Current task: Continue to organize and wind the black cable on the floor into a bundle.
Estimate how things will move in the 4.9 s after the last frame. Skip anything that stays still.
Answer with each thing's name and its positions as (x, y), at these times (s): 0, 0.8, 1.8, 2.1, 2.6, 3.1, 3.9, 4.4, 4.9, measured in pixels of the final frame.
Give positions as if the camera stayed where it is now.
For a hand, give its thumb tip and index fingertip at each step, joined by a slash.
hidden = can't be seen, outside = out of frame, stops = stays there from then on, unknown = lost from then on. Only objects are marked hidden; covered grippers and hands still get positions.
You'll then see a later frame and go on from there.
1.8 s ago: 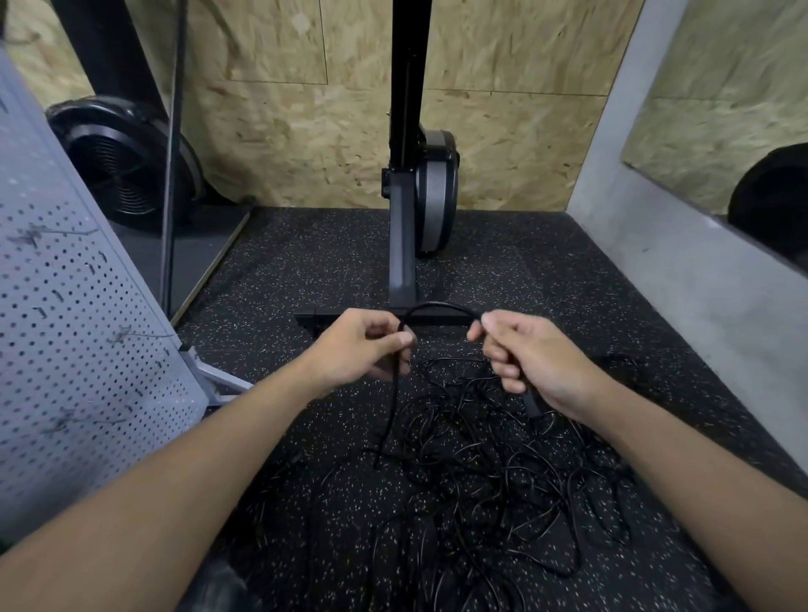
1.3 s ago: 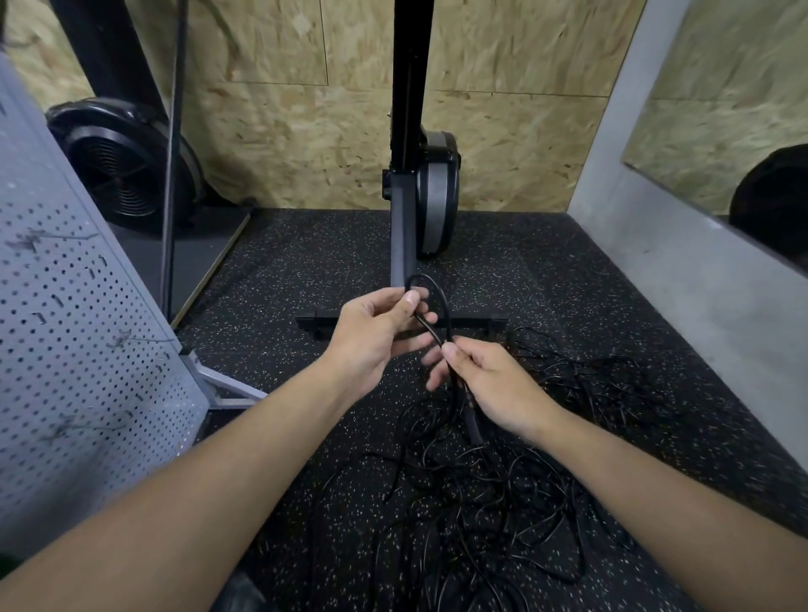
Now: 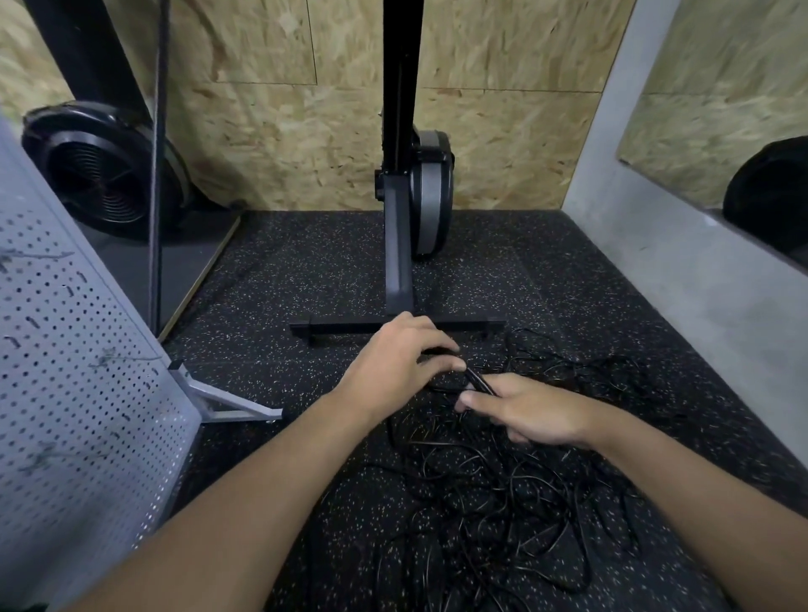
black power cable: (475, 377) (456, 370) (464, 352) (491, 325) (505, 311) (502, 334) (464, 388) (469, 365) (472, 370)
left hand: (463, 362)/(458, 345) (420, 356)/(417, 366) (424, 329)/(443, 331) (449, 402)/(476, 395) (485, 428)/(484, 429) (483, 373)/(461, 356) (468, 389)/(447, 370) (439, 355)/(435, 345) (427, 344)/(413, 364)
right hand: (459, 393)/(460, 412) (467, 385)/(467, 408) (457, 376)/(450, 392) (483, 336)/(471, 349) (498, 313)/(487, 320) (502, 343)/(494, 362) (461, 401)/(457, 423) (473, 387)/(474, 411) (472, 390)/(484, 413)

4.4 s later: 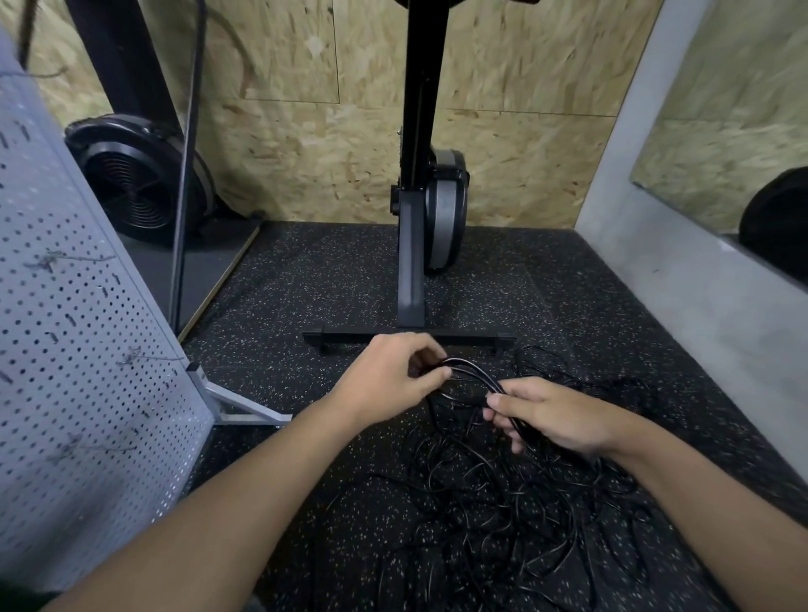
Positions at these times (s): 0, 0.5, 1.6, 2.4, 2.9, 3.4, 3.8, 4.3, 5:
black power cable: (480, 377) (482, 383) (495, 344) (506, 356) (478, 401) (481, 378) (487, 360) (479, 350) (496, 326)
left hand: (451, 367)/(448, 356) (440, 355)/(426, 374) (422, 369)/(439, 358) (480, 398)/(463, 390) (471, 402)/(468, 363) (412, 374)/(438, 372) (430, 358)/(437, 372) (427, 327)/(443, 336) (458, 416)/(480, 401)
right hand: (483, 399)/(484, 423) (483, 402)/(493, 425) (480, 356)/(475, 375) (505, 367)/(512, 383) (464, 422)/(471, 408) (485, 392)/(485, 407) (491, 378)/(497, 395) (474, 366)/(461, 348) (482, 343)/(468, 350)

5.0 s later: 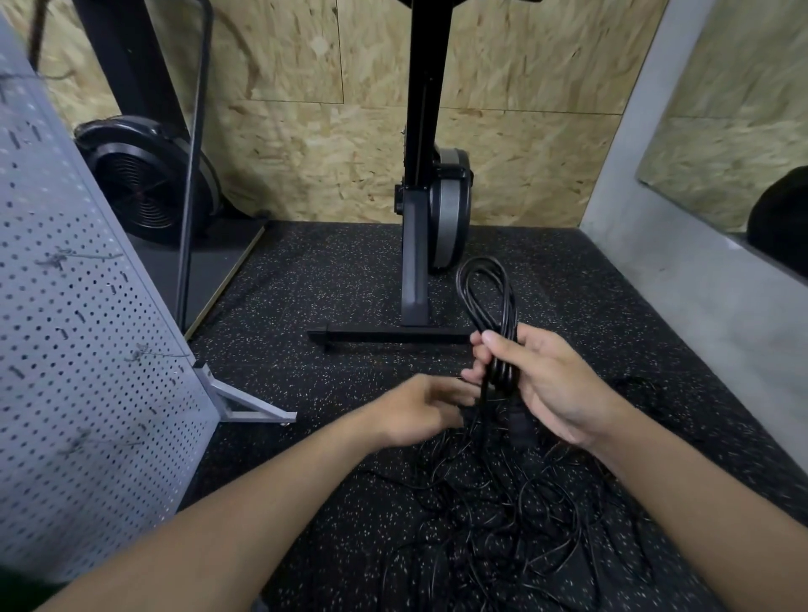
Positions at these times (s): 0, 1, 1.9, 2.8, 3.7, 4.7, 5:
black power cable: (497, 323) (476, 370) (486, 354) (480, 356) (514, 299) (471, 373) (471, 373)
left hand: (460, 412)/(482, 398) (476, 374)/(462, 334) (438, 356)/(439, 365) (436, 329)/(437, 340) (497, 443)/(503, 439) (465, 346)/(438, 348) (454, 337)/(425, 347)
right hand: (484, 340)/(469, 347) (477, 387)/(463, 396) (487, 375)/(488, 393) (461, 375)/(450, 368) (501, 308)/(479, 310) (464, 388)/(453, 378) (468, 379)/(478, 408)

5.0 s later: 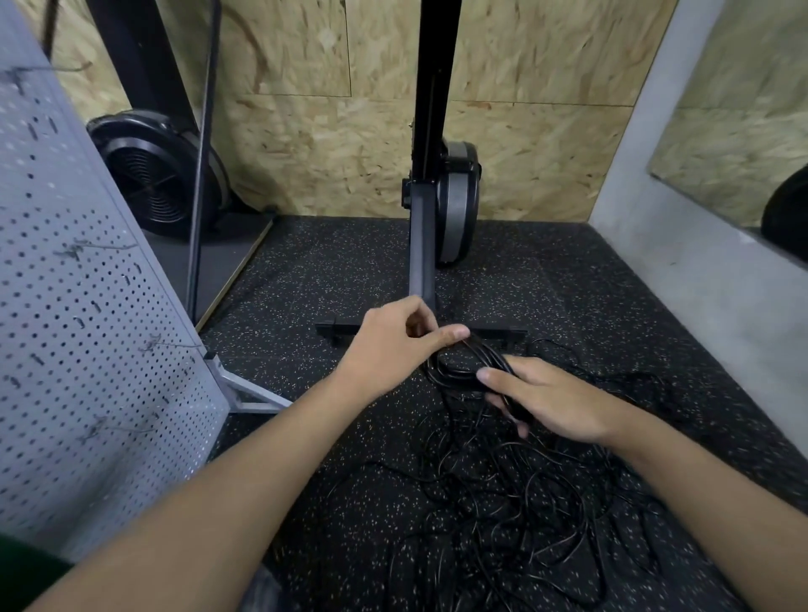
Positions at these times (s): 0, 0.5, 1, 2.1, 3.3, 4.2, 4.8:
black power cable: (480, 362) (496, 330) (482, 351) (528, 325) (504, 348) (512, 389) (495, 356)
left hand: (463, 327)/(434, 337) (437, 325)/(441, 334) (434, 329)/(443, 339) (495, 360)/(473, 370) (472, 365)/(465, 330) (479, 386)/(480, 368) (472, 346)/(476, 335)
right hand: (477, 368)/(487, 397) (494, 349)/(479, 342) (473, 373)/(467, 378) (524, 341)/(531, 349) (507, 361)/(487, 356) (516, 414)/(516, 427) (491, 385)/(473, 363)

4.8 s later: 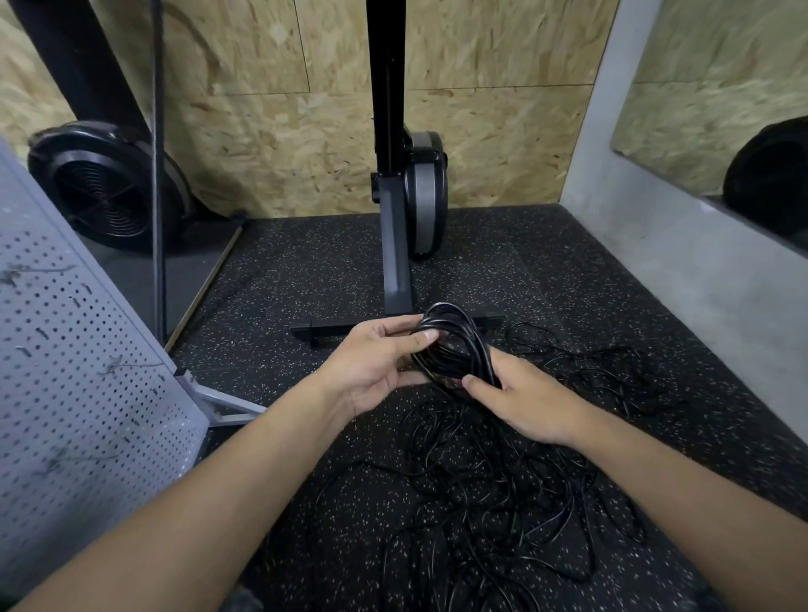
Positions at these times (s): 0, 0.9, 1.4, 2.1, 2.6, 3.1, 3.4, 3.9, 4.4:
black power cable: (460, 348) (486, 322) (525, 316) (458, 392) (453, 398) (466, 376) (480, 357) (445, 363) (474, 340)
left hand: (435, 340)/(440, 329) (452, 441)/(488, 407) (443, 405)/(433, 413) (454, 385)/(449, 359) (444, 379)/(456, 357) (434, 349)/(440, 341) (430, 336)/(440, 334) (403, 337)/(418, 333) (423, 332)/(437, 326)
right hand: (456, 378)/(438, 357) (468, 339)/(460, 349) (512, 334)/(507, 332) (442, 431)/(435, 376) (456, 423)/(458, 428) (471, 394)/(473, 401) (479, 372)/(470, 362) (434, 381)/(433, 368) (459, 358)/(454, 356)

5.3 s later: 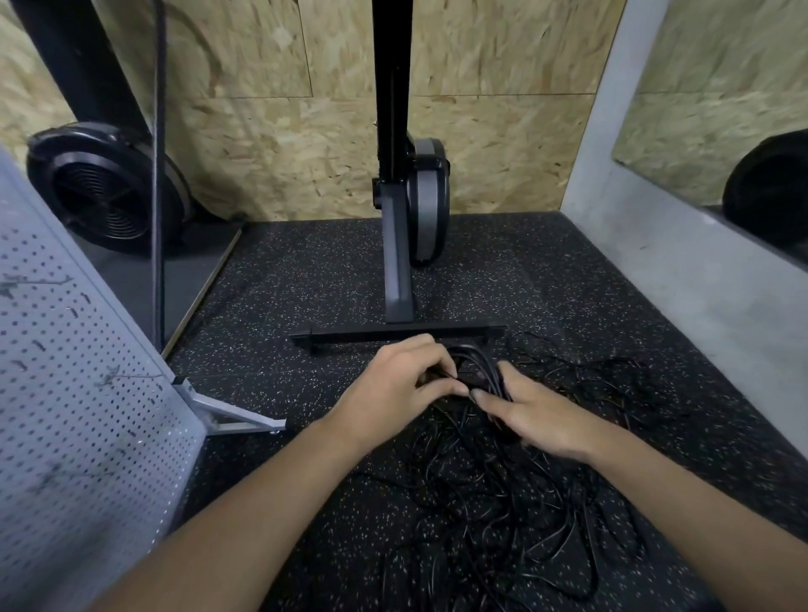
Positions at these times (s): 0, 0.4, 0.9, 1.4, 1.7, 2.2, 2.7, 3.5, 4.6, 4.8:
black power cable: (482, 379) (457, 399) (465, 383) (474, 372) (472, 383) (467, 387) (495, 336) (485, 379) (461, 416) (471, 431)
left hand: (464, 387)/(452, 380) (464, 385)/(436, 363) (407, 384)/(407, 383) (429, 371)/(430, 373) (432, 365)/(419, 372) (433, 375)/(417, 378) (477, 478)/(486, 473) (466, 386)/(457, 376) (450, 406)/(467, 374) (448, 403)/(456, 384)
right hand: (469, 388)/(467, 371) (446, 418)/(440, 418) (466, 398)/(462, 405) (463, 393)/(455, 369) (459, 405)/(453, 386) (452, 411)/(445, 387) (470, 356)/(467, 358) (469, 407)/(460, 384) (463, 453)/(434, 393) (487, 435)/(441, 417)

